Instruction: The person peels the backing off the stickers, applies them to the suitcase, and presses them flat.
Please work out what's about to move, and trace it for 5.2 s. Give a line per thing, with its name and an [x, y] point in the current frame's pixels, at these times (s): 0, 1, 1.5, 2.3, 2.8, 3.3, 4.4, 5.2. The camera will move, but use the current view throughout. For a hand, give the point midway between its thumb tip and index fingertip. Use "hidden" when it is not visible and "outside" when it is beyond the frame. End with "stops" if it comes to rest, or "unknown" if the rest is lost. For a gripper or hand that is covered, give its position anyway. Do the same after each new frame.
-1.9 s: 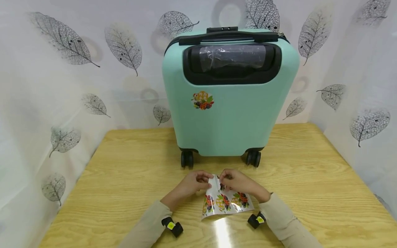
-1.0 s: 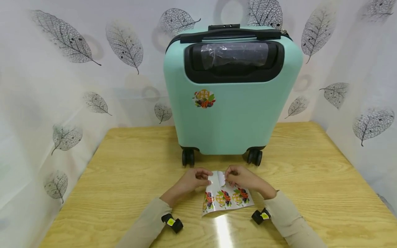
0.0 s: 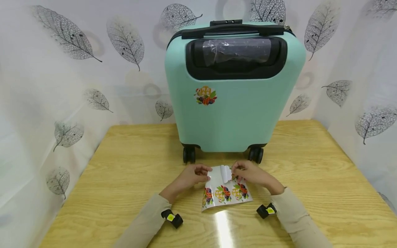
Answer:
round fruit-pattern sticker: [226, 174] [232, 169] [232, 167] [237, 164] [237, 159] [230, 158] [231, 156] [231, 152]
left hand: [211, 175] [209, 174] [207, 173] [215, 170] [223, 165] [228, 167] [229, 165] [222, 152]
right hand: [232, 173] [240, 168] [241, 166] [247, 163] [246, 160] [239, 159] stops

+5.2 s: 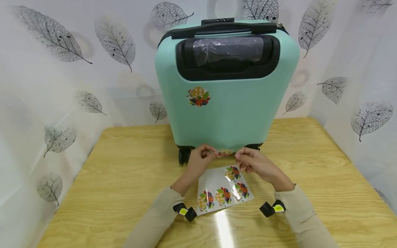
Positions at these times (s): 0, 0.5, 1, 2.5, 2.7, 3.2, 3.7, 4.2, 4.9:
round fruit-pattern sticker: [226, 153] [226, 151] [225, 150] [205, 130] [202, 127] [199, 123] stops
left hand: [217, 154] [216, 152] [216, 152] [195, 130] [193, 128] [191, 124] stops
right hand: [236, 158] [234, 156] [233, 154] [212, 132] [210, 130] [208, 125] stops

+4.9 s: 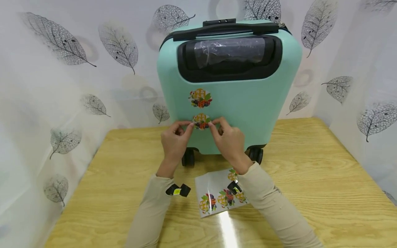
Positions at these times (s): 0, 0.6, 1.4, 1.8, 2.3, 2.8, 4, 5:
left hand: [193, 124] [192, 124] [194, 124] [196, 123] [195, 121] [197, 120] [197, 133] [197, 151]
right hand: [210, 125] [210, 124] [209, 124] [205, 123] [201, 122] [201, 122] [201, 131] [210, 148]

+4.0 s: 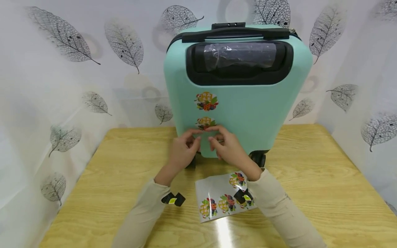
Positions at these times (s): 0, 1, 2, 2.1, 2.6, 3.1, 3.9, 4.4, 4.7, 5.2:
left hand: [201, 136] [201, 154] [196, 196] [196, 197] [200, 202] [198, 201] [207, 205] [211, 202] stops
right hand: [206, 135] [214, 152] [216, 189] [214, 193] [207, 203] [211, 207] stops

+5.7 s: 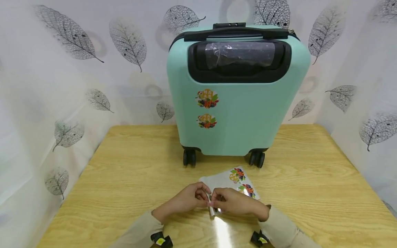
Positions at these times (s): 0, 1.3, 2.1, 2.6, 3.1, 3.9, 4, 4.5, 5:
round fruit-pattern sticker: [213, 203] [212, 202] [219, 196] [225, 193] [227, 189] [234, 179] [234, 177] [233, 170] [231, 169]
left hand: [210, 201] [209, 199] [206, 196] [205, 195] [204, 194] [219, 186] [221, 185] [231, 184] [231, 181]
right hand: [211, 206] [212, 204] [224, 196] [231, 192] [235, 189] [243, 180] [242, 178] [241, 173] [239, 173]

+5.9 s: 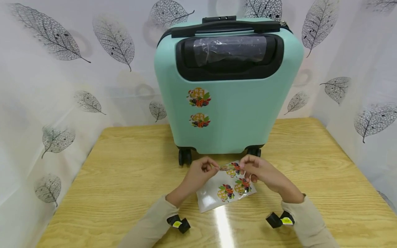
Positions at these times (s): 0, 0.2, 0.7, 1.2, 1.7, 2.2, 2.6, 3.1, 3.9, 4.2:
round fruit-pattern sticker: [229, 168] [230, 168] [228, 165] [229, 164] [230, 160] [232, 146] [235, 136] [237, 125] [241, 108] [245, 104]
left hand: [219, 169] [219, 167] [218, 165] [220, 164] [220, 161] [222, 147] [225, 137] [226, 125] [230, 109] [233, 105]
right hand: [240, 168] [242, 167] [238, 168] [237, 167] [238, 163] [241, 151] [244, 141] [246, 128] [252, 110] [255, 106]

